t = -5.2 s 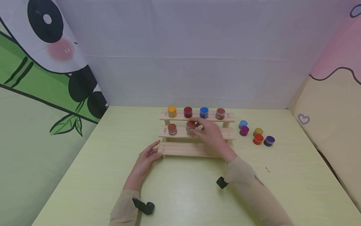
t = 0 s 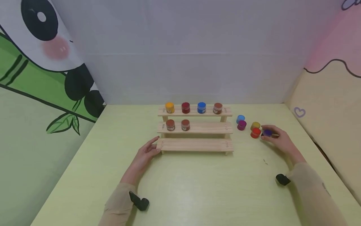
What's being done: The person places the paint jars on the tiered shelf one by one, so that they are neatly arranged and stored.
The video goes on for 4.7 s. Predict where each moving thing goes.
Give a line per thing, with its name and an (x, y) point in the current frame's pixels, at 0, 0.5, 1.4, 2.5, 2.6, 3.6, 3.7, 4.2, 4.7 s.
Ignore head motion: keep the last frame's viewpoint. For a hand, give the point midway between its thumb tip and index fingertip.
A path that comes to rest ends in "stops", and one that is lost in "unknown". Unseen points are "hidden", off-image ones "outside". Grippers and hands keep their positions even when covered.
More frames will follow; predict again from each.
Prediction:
dark purple paint jar: (267, 134) (267, 133) (267, 133) (265, 133) (265, 131) (236, 117) (232, 118) (221, 122) (214, 122)
right hand: (257, 131) (260, 131) (261, 132) (260, 132) (260, 130) (231, 117) (228, 118) (216, 122) (209, 122)

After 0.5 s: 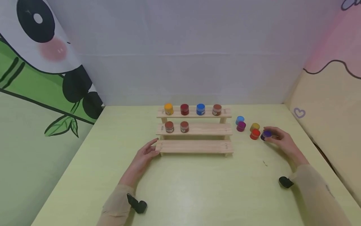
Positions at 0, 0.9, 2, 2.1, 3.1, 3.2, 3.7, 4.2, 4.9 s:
dark purple paint jar: (266, 135) (266, 134) (264, 135) (265, 133) (235, 120) (232, 120) (220, 124) (213, 125) (204, 126)
right hand: (260, 132) (260, 134) (260, 133) (260, 131) (230, 119) (227, 120) (215, 123) (208, 124) (199, 125)

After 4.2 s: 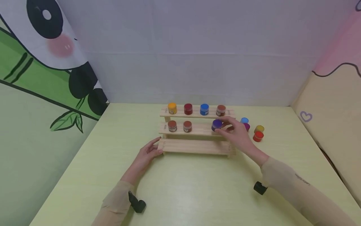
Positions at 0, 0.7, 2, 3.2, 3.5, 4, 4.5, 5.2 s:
dark purple paint jar: (217, 126) (208, 126) (205, 127) stops
right hand: (211, 124) (202, 125) (199, 126) (200, 126) (200, 126) (214, 125) (235, 124) (255, 132)

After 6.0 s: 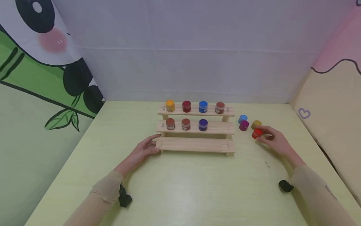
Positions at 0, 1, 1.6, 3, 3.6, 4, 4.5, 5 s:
bright red paint jar: (257, 134) (257, 134) (257, 134) (255, 123) (253, 119) (250, 118) (241, 119) (229, 124)
right hand: (251, 132) (252, 133) (252, 133) (249, 120) (247, 117) (244, 116) (235, 118) (223, 123)

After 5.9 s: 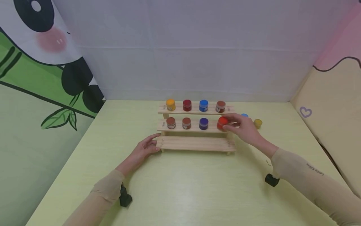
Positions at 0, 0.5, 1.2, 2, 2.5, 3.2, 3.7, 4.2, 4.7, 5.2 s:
right hand: (217, 122) (217, 122) (217, 124) (217, 123) (223, 119) (240, 108) (241, 115) (241, 120) (240, 123) (238, 126)

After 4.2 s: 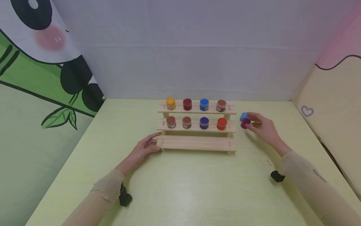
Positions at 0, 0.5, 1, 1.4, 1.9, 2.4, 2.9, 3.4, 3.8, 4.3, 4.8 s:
magenta paint jar: (245, 123) (246, 123) (243, 126) (243, 128) (244, 129) (247, 124) (247, 118) (235, 115) (213, 127) (190, 137) (176, 139)
right hand: (241, 119) (241, 122) (238, 125) (239, 126) (240, 127) (242, 123) (242, 117) (231, 116) (210, 127) (186, 137) (172, 139)

